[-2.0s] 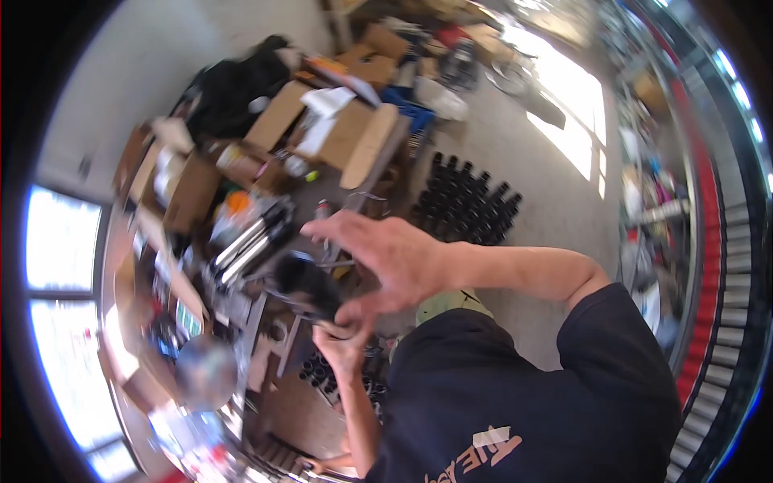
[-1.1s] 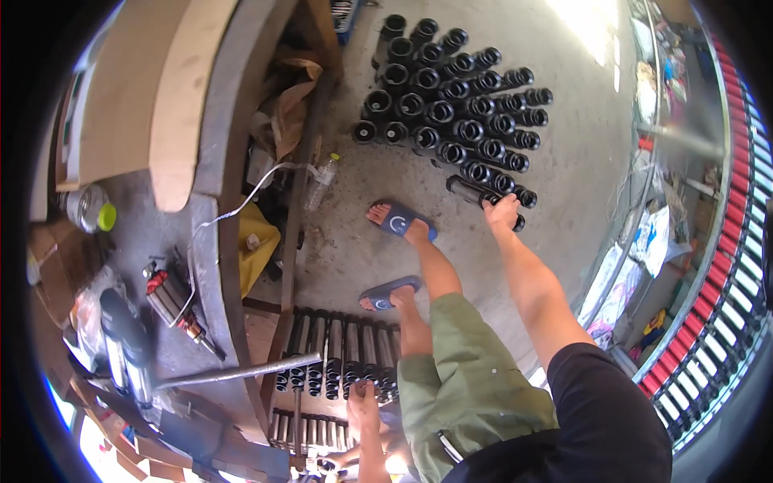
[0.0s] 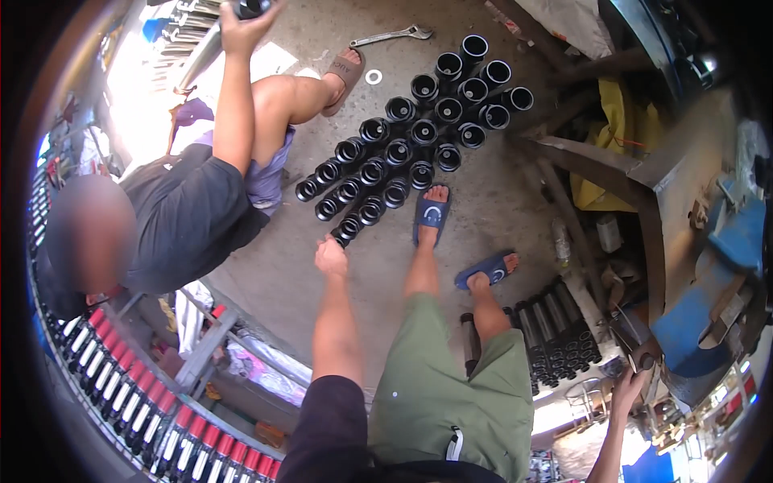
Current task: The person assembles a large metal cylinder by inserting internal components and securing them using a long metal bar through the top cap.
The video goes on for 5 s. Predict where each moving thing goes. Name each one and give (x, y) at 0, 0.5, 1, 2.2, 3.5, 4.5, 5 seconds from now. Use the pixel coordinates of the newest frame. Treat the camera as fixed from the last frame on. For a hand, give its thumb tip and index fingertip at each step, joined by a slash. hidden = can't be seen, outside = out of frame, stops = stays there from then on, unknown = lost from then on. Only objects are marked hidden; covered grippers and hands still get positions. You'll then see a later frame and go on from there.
long metal bar: (628, 355) (677, 379) (662, 443) hidden hidden (715, 306) hidden
steel cylinder with black end caps: (339, 238) (396, 385) hidden hidden hidden hidden hidden
left hand: (342, 250)/(329, 240) (330, 475)/(327, 444) unknown
right hand: (632, 366)/(638, 358) (606, 367)/(598, 370) (583, 417)/(569, 420) unknown

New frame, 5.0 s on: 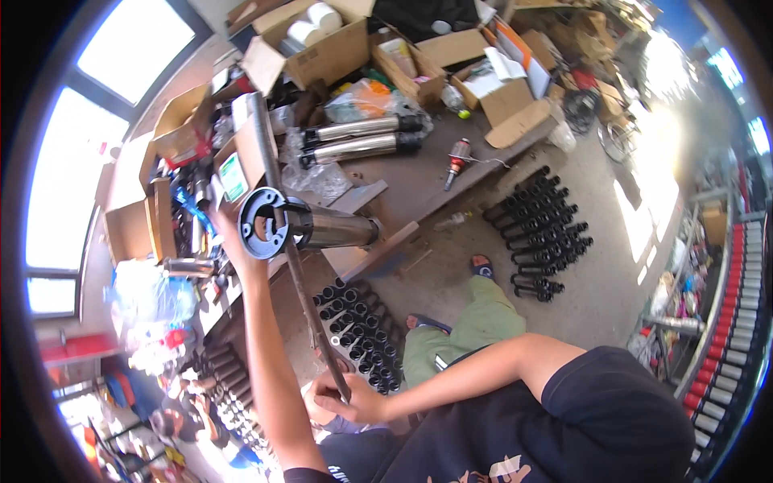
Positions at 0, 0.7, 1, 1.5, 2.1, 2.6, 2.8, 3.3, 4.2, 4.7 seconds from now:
long metal bar: (294, 260) (273, 174) (276, 167) (343, 129) (349, 127) (354, 141) (429, 104) (449, 206) (425, 194) (438, 193)
steel cylinder with black end caps: (316, 228) (324, 215) (324, 232) (339, 217) (338, 218) (327, 215) (324, 224) (390, 300) (374, 304) (375, 299)
left hand: (260, 218)/(236, 199) (278, 284)/(267, 313) (213, 281)/(210, 301) (240, 211)/(228, 227) (241, 180)/(225, 184) (330, 229)/(318, 192) (322, 252)/(301, 228) (362, 318)/(408, 292) (359, 347)/(382, 298) (334, 318)/(378, 281)
right hand: (324, 396)/(328, 394) (308, 71)/(306, 65) (388, 86)/(385, 72) (471, 91)/(471, 80) (508, 145)/(515, 132) (469, 93)/(466, 91) (549, 55)/(559, 58) (506, 236)/(510, 237) (490, 238)/(493, 234) (522, 245)/(528, 245)

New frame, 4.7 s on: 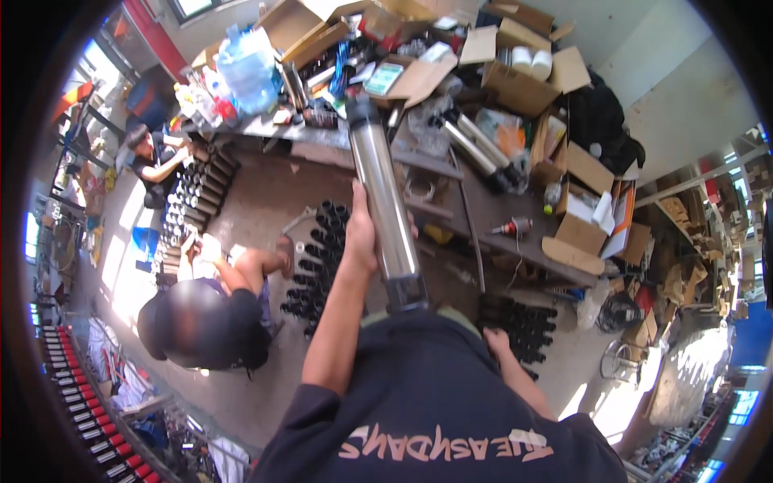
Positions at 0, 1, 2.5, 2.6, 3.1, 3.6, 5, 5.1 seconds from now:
long metal bar: (472, 235) (515, 239) (487, 268) (495, 258) (478, 245) (494, 276) (418, 150) (385, 158)
steel cylinder with black end caps: (385, 205) (480, 338) hidden hidden hidden hidden hidden hidden
steel cylinder with black end caps: hidden hidden (320, 337) (323, 333) (324, 246) (410, 135) (375, 137) (370, 138)
left hand: (353, 184)/(399, 200) (452, 343)/(475, 325) (322, 335)/(309, 339) (320, 333)/(307, 338) (353, 252)/(339, 230) (431, 94)/(420, 88) (496, 195)/(483, 185) (515, 142)/(511, 139)
right hand: (484, 328)/(488, 333) (498, 355)/(515, 348) (489, 272)/(488, 279) (487, 276)/(491, 291) (480, 298)/(479, 308) (479, 344)/(478, 359) (373, 306)/(362, 298) (282, 253)/(282, 248)

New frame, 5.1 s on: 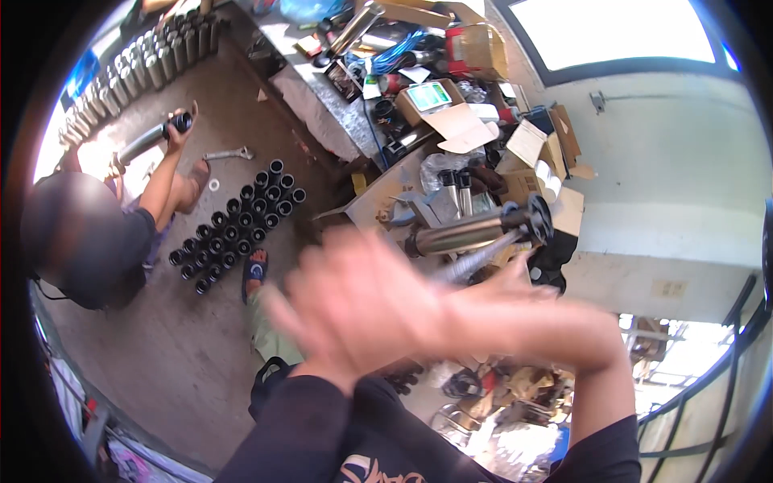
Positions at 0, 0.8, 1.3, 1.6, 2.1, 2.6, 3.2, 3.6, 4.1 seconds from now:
long metal bar: (473, 262) (496, 191) (523, 249) (525, 247) (508, 254) (420, 322) (407, 293) (406, 286) (388, 290)
steel cylinder with black end caps: (476, 231) (462, 218) (461, 238) (465, 234) (467, 236) (489, 314) (538, 338) (536, 336) (499, 321)
left hand: (542, 295)/(531, 279) (476, 218)/(465, 206) (498, 158)/(486, 150) (492, 164)/(487, 161) (499, 172)/(494, 129) (496, 325)/(501, 313) (525, 373)/(536, 354) (525, 380)/(529, 351) (510, 323)/(518, 314)
right hand: (306, 311)/(308, 302) (561, 157)/(559, 140) (562, 302)/(549, 309) (567, 298)/(554, 305) (537, 343)/(524, 351) (418, 383)/(403, 394) (382, 339)/(373, 349) (384, 320)/(382, 317) (368, 318)/(364, 316)

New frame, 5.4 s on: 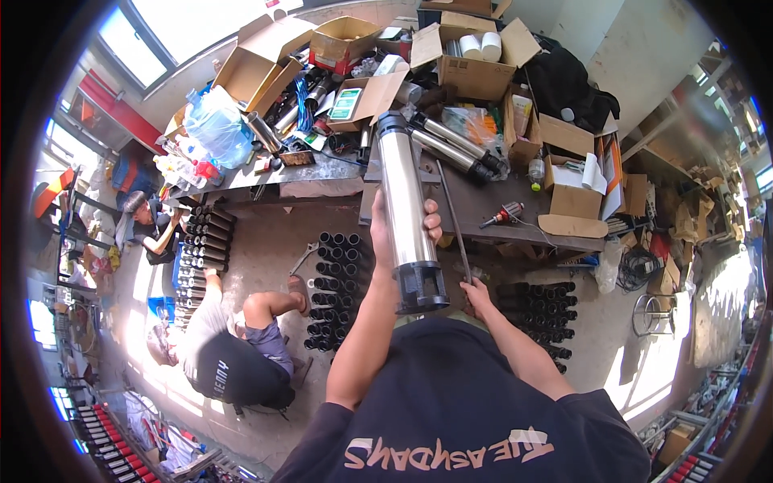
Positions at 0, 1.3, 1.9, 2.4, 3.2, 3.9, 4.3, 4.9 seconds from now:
long metal bar: (454, 223) (456, 224) (482, 229) (484, 147) (479, 128) (471, 202) (456, 201) (463, 220)
steel cylinder with black end caps: (406, 211) (402, 210) (396, 230) (384, 147) (385, 155) (399, 191) (368, 192) (360, 205)
left hand: (380, 192)/(422, 185) (373, 192)/(417, 190) (379, 212)/(412, 209) (380, 142)/(396, 148) (380, 159)/(407, 176) (374, 192)/(416, 169) (323, 205)/(372, 177) (327, 199)/(379, 176)
right hand: (461, 283)/(462, 279) (470, 277)/(472, 290) (511, 296)/(516, 312) (556, 183)/(564, 185) (565, 139)/(569, 139) (493, 260)/(498, 272) (473, 254)/(475, 259) (496, 288)/(499, 294)

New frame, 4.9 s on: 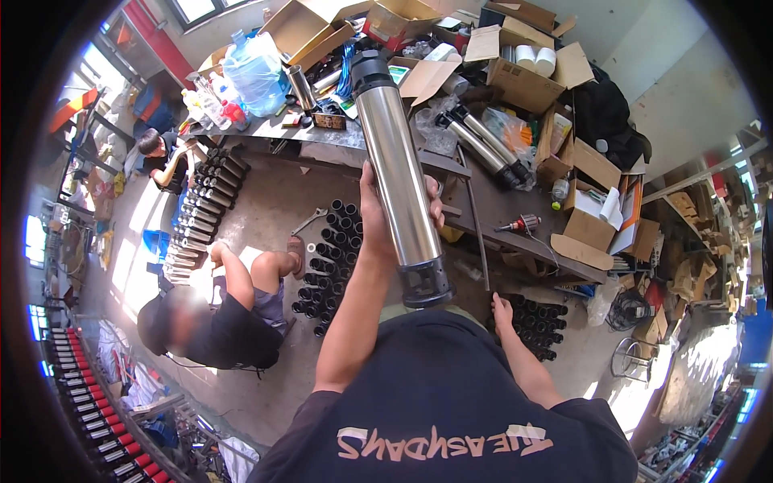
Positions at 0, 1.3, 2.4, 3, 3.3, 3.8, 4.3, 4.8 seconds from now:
long metal bar: (476, 220) (480, 228) (476, 221) (476, 221) (475, 226) (496, 278) (469, 250) (490, 232)
steel cylinder with black end caps: (397, 176) (385, 159) (514, 307) (485, 336) hidden hidden hidden hidden
steel cylinder with black end caps: hidden hidden hidden hidden hidden (328, 337) (328, 338) (336, 178)
left hand: (366, 163)/(423, 153) (354, 156)/(403, 156) (468, 312)/(494, 282) (325, 329)/(324, 328) (336, 329)/(330, 328) (336, 340)/(321, 336) (318, 353)/(317, 364) (346, 180)/(326, 146)
right hand: (494, 293)/(494, 299) (485, 314)/(489, 317) (537, 319)/(555, 306) (486, 343)/(494, 352) (493, 351)/(503, 361) (515, 269)/(522, 268) (500, 267)/(502, 273) (497, 295)/(500, 307)

